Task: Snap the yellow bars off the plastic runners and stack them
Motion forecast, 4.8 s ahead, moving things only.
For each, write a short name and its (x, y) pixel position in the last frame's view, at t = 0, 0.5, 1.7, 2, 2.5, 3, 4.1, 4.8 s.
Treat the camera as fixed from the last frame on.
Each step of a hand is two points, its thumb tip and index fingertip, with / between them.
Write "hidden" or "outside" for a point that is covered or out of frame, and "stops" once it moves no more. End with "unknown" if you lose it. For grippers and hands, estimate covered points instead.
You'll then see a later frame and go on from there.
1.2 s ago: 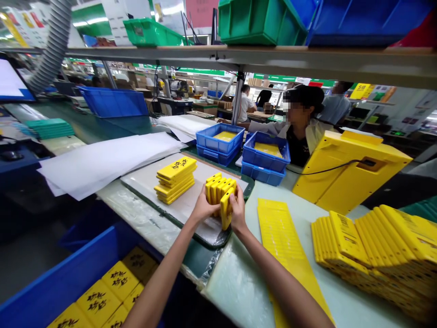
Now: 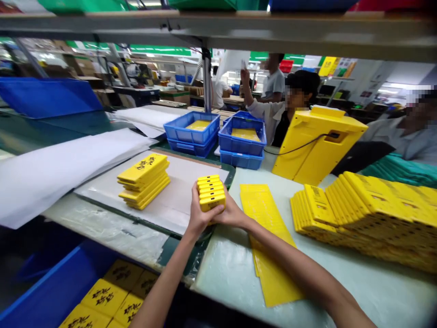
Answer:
bunch of yellow plastic bars: (211, 193) (245, 223) (246, 225) (246, 225) (247, 226) (248, 228) stops
glossy yellow sticker sheet: (271, 244) (284, 252) (279, 235) (277, 231) (276, 236) (257, 247) stops
left hand: (225, 207)/(203, 180) (258, 245)/(236, 204) (258, 247)/(234, 204) (259, 250)/(233, 205) (258, 252)/(232, 206) (260, 256)/(234, 207) stops
right hand: (205, 222)/(210, 182) (266, 235)/(260, 219) (273, 246)/(272, 250) (275, 245)/(273, 241) (273, 241)/(275, 242) (287, 229)/(295, 232) (254, 236)/(258, 252) (256, 221)/(264, 221)

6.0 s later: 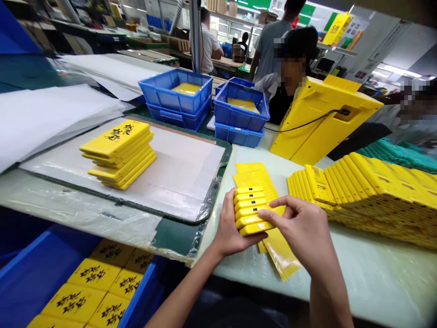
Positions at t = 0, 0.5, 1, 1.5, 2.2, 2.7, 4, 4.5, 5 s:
yellow bar with black lettering: (116, 137) (116, 137) (175, 159) (233, 181) hidden hidden hidden hidden hidden
glossy yellow sticker sheet: (277, 237) (277, 237) (277, 237) (277, 237) (285, 221) (279, 220) (276, 232) stops
left hand: (266, 237)/(236, 188) (229, 239)/(228, 187) unknown
right hand: (261, 207)/(269, 207) (247, 237)/(252, 188) (248, 240)/(247, 190) (247, 238)/(249, 181) (281, 207)/(274, 203) (288, 210)/(281, 202) (276, 201)/(279, 203) (268, 208)/(274, 209) (257, 209)/(262, 216)

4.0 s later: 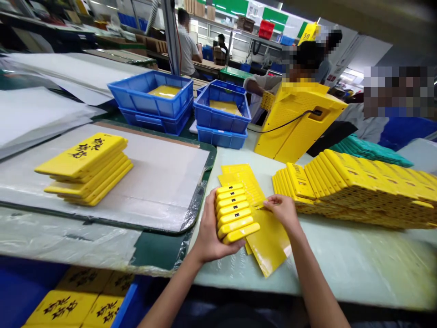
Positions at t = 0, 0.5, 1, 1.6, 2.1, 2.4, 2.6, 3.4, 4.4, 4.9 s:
left hand: (245, 242)/(217, 189) (246, 244)/(216, 191) (245, 246)/(215, 191) (249, 249)/(218, 193) (249, 248)/(216, 191) (249, 249)/(218, 193) (249, 249)/(218, 193) (249, 246)/(218, 192) (245, 240)/(217, 188) (244, 241)/(216, 188)
right hand: (263, 202)/(265, 203) (250, 213)/(257, 213) (240, 215)/(247, 221) (254, 228)/(252, 216) (244, 214)/(248, 199) (238, 215)/(245, 204) (235, 214)/(244, 205) (238, 214)/(247, 204) (266, 208)/(260, 208) (256, 200)/(258, 200)

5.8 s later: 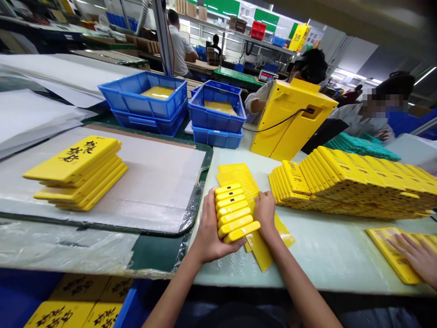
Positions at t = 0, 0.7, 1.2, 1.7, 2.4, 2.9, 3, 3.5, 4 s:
glossy yellow sticker sheet: (254, 210) (262, 218) (263, 220) (260, 240) stops
right hand: (259, 199)/(256, 198) (265, 205)/(263, 203) (266, 204)/(265, 201) (274, 187)/(273, 190) (236, 196)/(242, 206) (240, 200)/(246, 209) (245, 206)/(244, 198) (236, 187)/(242, 183) (233, 188)/(236, 185)

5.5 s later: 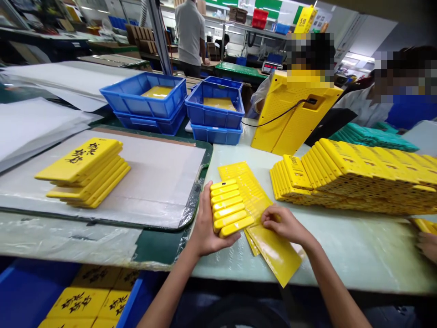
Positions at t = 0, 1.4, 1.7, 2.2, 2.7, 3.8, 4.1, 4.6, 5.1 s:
glossy yellow sticker sheet: (265, 223) (259, 238) stops
right hand: (267, 223)/(264, 225) (232, 183)/(227, 178) (230, 176)/(233, 177) (216, 187)/(215, 188) (216, 189)/(218, 192) (219, 192)/(220, 195) (238, 175)/(240, 180) (236, 176)/(236, 182) (247, 176)/(250, 182)

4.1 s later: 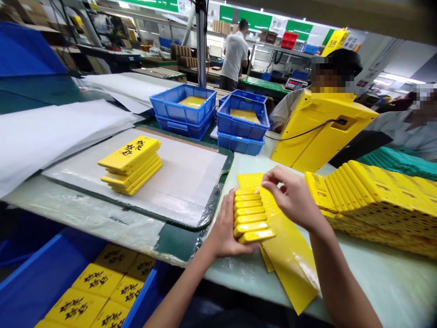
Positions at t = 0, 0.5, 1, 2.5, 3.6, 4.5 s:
right hand: (263, 183)/(265, 189) (261, 184)/(260, 190) (272, 186)/(275, 191) (273, 196)/(270, 200) (245, 214)/(244, 220) (289, 201)/(290, 208)

